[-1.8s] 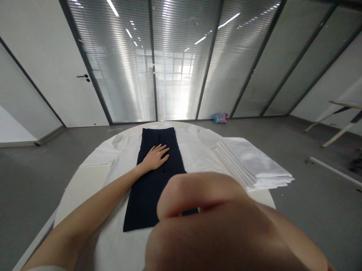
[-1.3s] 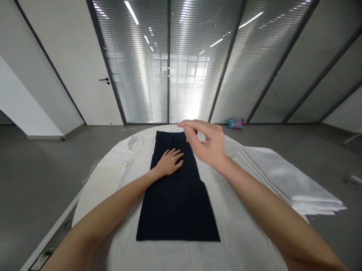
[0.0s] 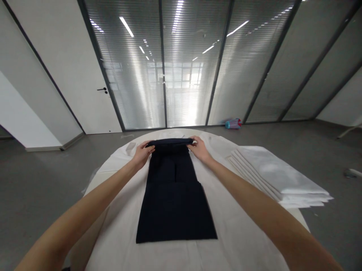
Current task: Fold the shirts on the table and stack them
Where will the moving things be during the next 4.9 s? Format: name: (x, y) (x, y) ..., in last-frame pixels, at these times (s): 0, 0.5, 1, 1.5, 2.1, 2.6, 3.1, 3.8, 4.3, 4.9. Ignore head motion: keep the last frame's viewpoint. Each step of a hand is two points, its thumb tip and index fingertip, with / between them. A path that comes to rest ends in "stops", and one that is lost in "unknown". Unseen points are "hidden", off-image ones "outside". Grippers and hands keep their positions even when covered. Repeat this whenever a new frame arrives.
dark navy garment: (174, 185) (175, 191) (175, 192) (174, 192) (176, 193) (175, 187) (174, 183) (174, 205) (170, 207) (175, 217)
left hand: (155, 147)/(154, 142) (159, 159)/(157, 154) (157, 166)/(156, 158) (155, 158)/(156, 153) (166, 165)/(163, 156) (195, 202)/(192, 183) (188, 195)/(191, 186) unknown
right hand: (188, 145)/(187, 142) (193, 155)/(193, 154) (191, 167)/(187, 163) (181, 159)/(179, 154) (173, 163)/(178, 154) (166, 157)/(169, 149) (168, 152)/(166, 147) (175, 211)/(169, 209) (175, 227)/(172, 223) (187, 220)/(176, 209)

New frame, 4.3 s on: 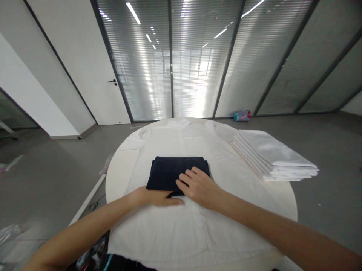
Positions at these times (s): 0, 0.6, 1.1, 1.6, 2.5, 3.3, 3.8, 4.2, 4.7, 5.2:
dark navy garment: (178, 175) (182, 176) (184, 176) (181, 174) (201, 127) (264, 135) (286, 140) (276, 145) stops
left hand: (183, 202)/(185, 188) (176, 203)/(188, 193) (168, 195)/(175, 172) (171, 190)/(176, 188) (198, 154)/(200, 168) (238, 122)/(238, 125) (262, 117)/(253, 115) (248, 124)/(241, 127) (176, 135)/(174, 134) (153, 138)/(146, 134)
right hand: (182, 183)/(180, 182) (191, 176)/(183, 171) (198, 181)/(194, 163) (183, 194)/(180, 177) (212, 118)/(211, 116) (298, 132)/(296, 127) (315, 151)/(333, 143) (310, 158)/(317, 150) (213, 145)/(212, 141) (187, 141)/(190, 136)

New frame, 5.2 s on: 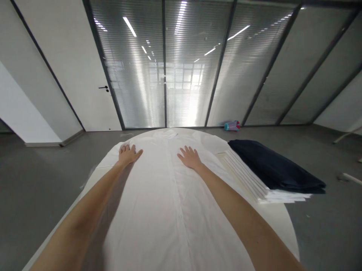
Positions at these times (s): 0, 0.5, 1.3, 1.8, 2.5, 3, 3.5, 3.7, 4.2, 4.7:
left hand: (141, 151)/(134, 146) (138, 149)/(132, 144) (101, 151)/(99, 157) unknown
right hand: (177, 155)/(180, 149) (189, 146)/(192, 142) (193, 146)/(197, 143) stops

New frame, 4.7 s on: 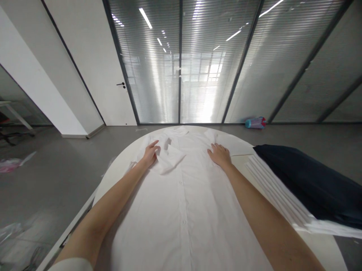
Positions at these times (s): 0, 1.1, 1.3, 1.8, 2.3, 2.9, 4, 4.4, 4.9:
white long-sleeved button shirt: (182, 188) (185, 198) (186, 205) (185, 201) (173, 201) (171, 195) (172, 202) (173, 206) (173, 210)
left hand: (161, 149)/(159, 140) (185, 166)/(191, 152) (193, 209)/(208, 205) (138, 167)/(142, 154) (127, 162)/(130, 161) (152, 143)/(151, 141) (156, 163)/(156, 154) (188, 204)/(195, 198) (190, 205)/(196, 198)
right hand: (209, 150)/(211, 145) (208, 135)/(197, 145) (218, 151)/(203, 162) (227, 190)/(225, 174) (222, 186)/(220, 180) (221, 188)/(217, 181) (221, 191)/(225, 186) (225, 185)/(224, 186) (226, 187)/(228, 192)

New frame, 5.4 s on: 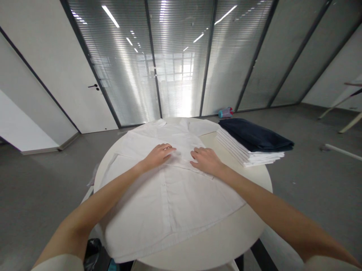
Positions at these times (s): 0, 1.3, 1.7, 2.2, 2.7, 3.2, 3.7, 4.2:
left hand: (171, 155)/(176, 151) (166, 152)/(167, 153) (165, 152)/(166, 153) (160, 150)/(162, 151) (154, 147)/(157, 148) (151, 146)/(154, 147) (150, 145)/(152, 146) (160, 146)/(162, 144)
right hand: (191, 162)/(193, 159) (190, 161)/(192, 161) (189, 161)/(190, 163) (190, 162)/(191, 162) (190, 161)/(189, 161) (191, 161)/(190, 161) (194, 163)/(189, 163) (186, 158)/(182, 157)

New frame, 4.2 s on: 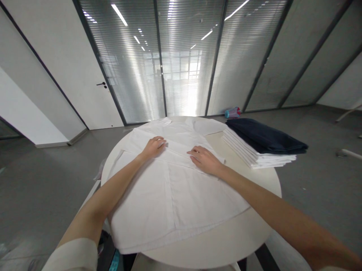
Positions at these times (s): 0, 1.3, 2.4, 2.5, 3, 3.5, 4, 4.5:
left hand: (165, 144)/(167, 143) (161, 141)/(157, 136) unknown
right hand: (191, 157)/(187, 155) (190, 183)/(185, 158) stops

